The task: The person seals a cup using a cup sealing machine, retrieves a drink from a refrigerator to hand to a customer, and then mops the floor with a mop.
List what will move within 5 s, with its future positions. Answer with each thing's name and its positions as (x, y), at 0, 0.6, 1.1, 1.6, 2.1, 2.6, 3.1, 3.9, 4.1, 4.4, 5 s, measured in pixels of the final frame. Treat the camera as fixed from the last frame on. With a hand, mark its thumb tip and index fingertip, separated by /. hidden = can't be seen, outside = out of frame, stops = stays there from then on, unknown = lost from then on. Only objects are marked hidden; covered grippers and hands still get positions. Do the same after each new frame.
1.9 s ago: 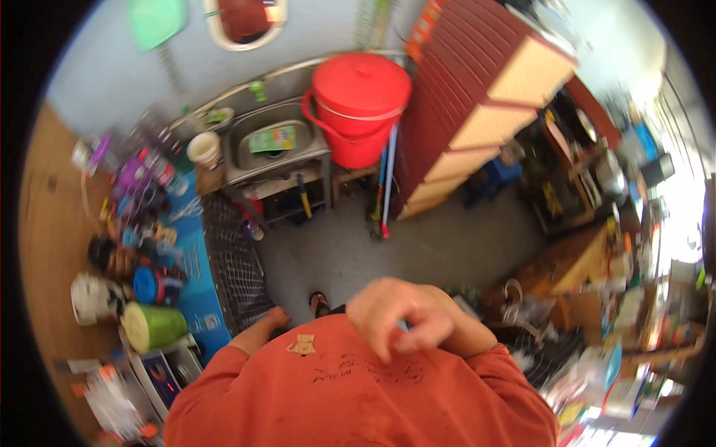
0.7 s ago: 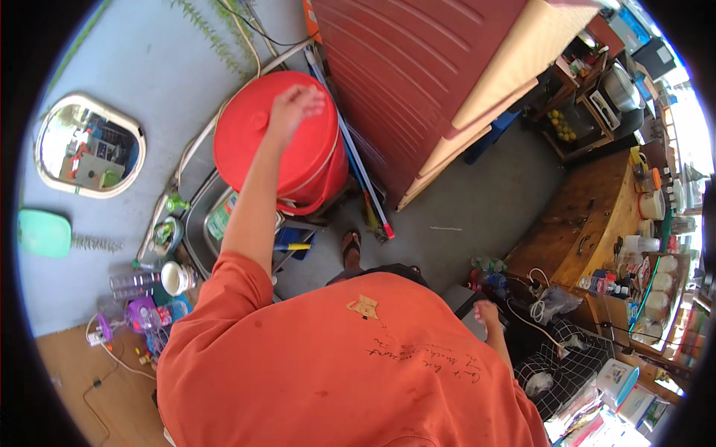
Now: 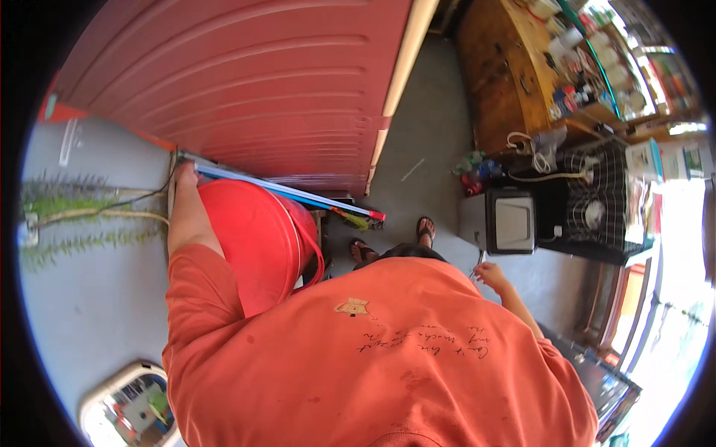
string mop with pale blue handle and red clamp: (289, 191) (279, 192) (296, 188) (290, 184) (300, 183) (419, 149) (436, 148) (469, 164) (472, 175) (477, 181) (478, 189)
left hand: (187, 157)/(189, 161) (185, 158)/(186, 163) (200, 154)/(200, 157) (214, 157)/(207, 164) (239, 163)/(231, 162) (472, 211)/(458, 188) (307, 397)/(308, 394) (223, 375)/(231, 372) (275, 409)/(273, 410) (287, 396)/(287, 397) (271, 422)/(271, 424)
right hand: (475, 269)/(473, 272) (471, 276)/(471, 279) (384, 228)/(385, 223) (296, 267)/(279, 234) (370, 234)/(365, 221) (427, 183)/(422, 177) (527, 100)/(529, 115) (485, 213)/(496, 224) (477, 216)/(485, 225) (483, 211)/(488, 220) (494, 213)/(498, 222)

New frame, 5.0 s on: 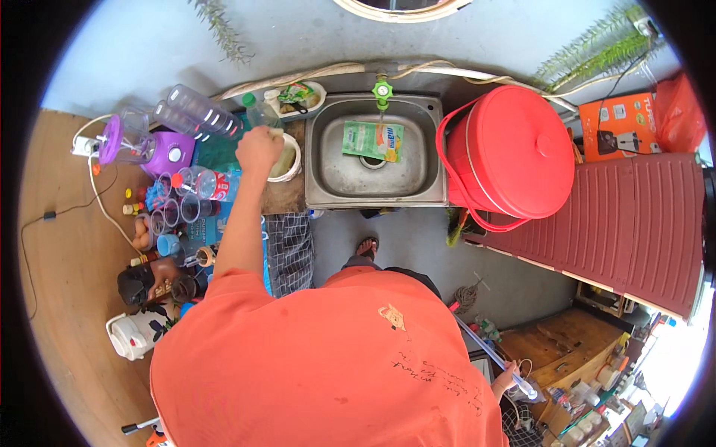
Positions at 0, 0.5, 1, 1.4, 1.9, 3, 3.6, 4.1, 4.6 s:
string mop with pale blue handle and red clamp: (481, 343) (474, 341) (462, 344) (465, 340) (465, 349) (467, 351) (479, 360) (496, 382) (503, 384)
yellow-green dish sponge: (275, 134) (376, 130) (380, 121) (381, 135) (370, 123) (363, 114) (348, 114) (451, 215) (553, 291)
left hand: (277, 139)/(268, 137) (365, 125)/(379, 121) (369, 111)/(386, 113) (377, 127)/(377, 124) (365, 113)/(369, 113) (365, 115)/(368, 114) (348, 114)/(356, 111) (449, 204)/(457, 204) (559, 285)/(559, 285)
right hand: (516, 361)/(507, 365) (498, 363)/(491, 369) (468, 379)/(465, 382) (473, 366)/(468, 369) (456, 371)/(454, 374) (457, 370)/(456, 373) (472, 374)/(470, 377) (490, 393)/(487, 397) (492, 399)/(489, 402)

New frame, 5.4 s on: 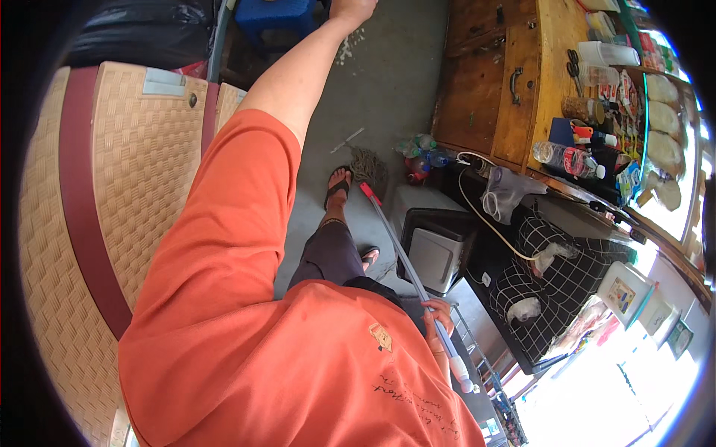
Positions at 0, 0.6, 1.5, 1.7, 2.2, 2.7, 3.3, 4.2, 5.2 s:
string mop with pale blue handle and red clamp: (405, 261) (397, 299) (348, 302) (333, 311) (324, 313) (318, 307) (321, 315) (329, 428) (292, 205)
left hand: outside (295, 169)/(302, 167) (203, 382)/(204, 384) (192, 372)/(188, 373) (167, 316)/(167, 308) (174, 324)/(177, 321) (156, 370)/(162, 360) (186, 426)/(182, 426) (258, 285)/(256, 266)
right hand: (425, 312)/(425, 319) (420, 323)/(424, 326) (370, 315)/(374, 310) (348, 327)/(357, 324) (347, 348)/(352, 347) (339, 345)/(342, 343) (335, 336)/(340, 334) outside/(316, 442) (435, 273)/(429, 271)

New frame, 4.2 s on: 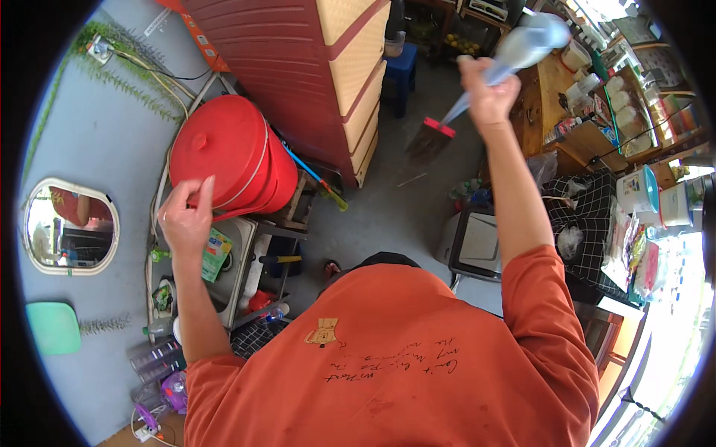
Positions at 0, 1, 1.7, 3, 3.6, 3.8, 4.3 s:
string mop with pale blue handle and red clamp: (464, 103) (388, 162) (454, 98) (428, 144) (461, 132) (465, 135) (444, 169)
left hand: (209, 184)/(197, 190) (334, 213)/(338, 200) (421, 121)/(421, 117) (351, 178)/(368, 166) (411, 153)/(421, 144) (412, 160)/(425, 150) (367, 196)/(387, 185)
right hand: (462, 64)/(464, 78) (490, 240)/(483, 247) (477, 289)/(473, 288) (468, 318)/(462, 322) (473, 320)/(467, 325) (471, 327)/(464, 331) (469, 325)/(466, 327)

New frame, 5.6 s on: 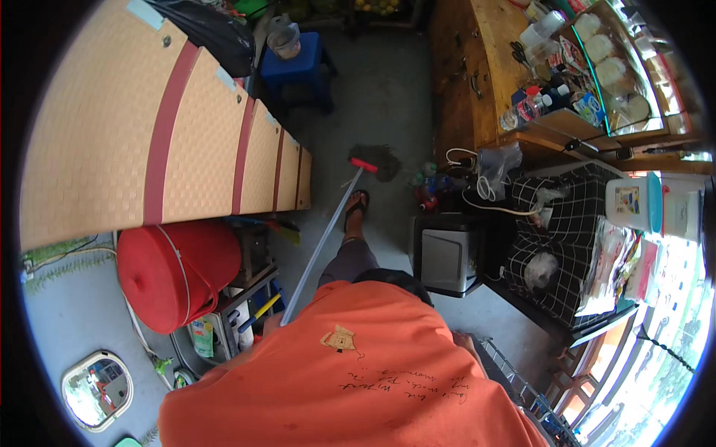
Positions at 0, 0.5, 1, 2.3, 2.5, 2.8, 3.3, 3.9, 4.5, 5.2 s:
string mop with pale blue handle and red clamp: (328, 230) (369, 84) (318, 213) (340, 137) (354, 160) (340, 130) (338, 140) (306, 255) (371, 85) (341, 171)
left hand: (285, 317)/(281, 304) (335, 125)/(338, 116) (276, 306)/(274, 287) (346, 182)/(327, 173) (364, 206)/(357, 202) (349, 175)/(341, 168) (351, 194)/(337, 176) (275, 342)/(272, 322) (336, 137)/(336, 128) (283, 255)/(288, 235)
right hand: (449, 335)/(443, 336) (462, 344)/(457, 348) (446, 329)/(441, 332) (458, 344)/(454, 345) (456, 350)/(452, 350) (452, 353)/(450, 353) (460, 348)/(457, 348) (467, 329)/(463, 323) (448, 335)/(441, 335) (441, 332)/(439, 331)

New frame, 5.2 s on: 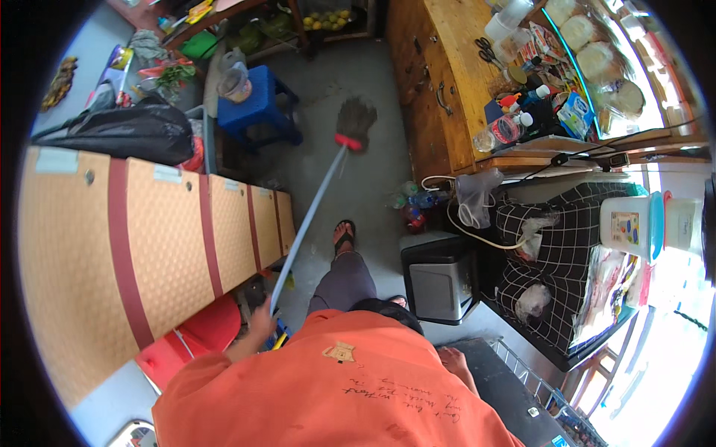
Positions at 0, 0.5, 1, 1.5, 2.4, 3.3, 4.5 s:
string mop with pale blue handle and red clamp: (309, 217) (324, 193) (356, 121) (307, 277) (295, 286) (326, 365) (325, 336)
left hand: (274, 314)/(273, 293) (282, 281)/(281, 262) (325, 188)/(323, 174) (272, 359)/(269, 348) (302, 343)/(295, 324) (318, 416)/(311, 406) (338, 392)/(335, 390)
right hand: (443, 353)/(441, 352) (452, 357)/(445, 355) (418, 388)/(416, 388) (461, 353)/(463, 350) (458, 372)/(457, 371) (449, 352)/(447, 351) (465, 375)/(463, 374)

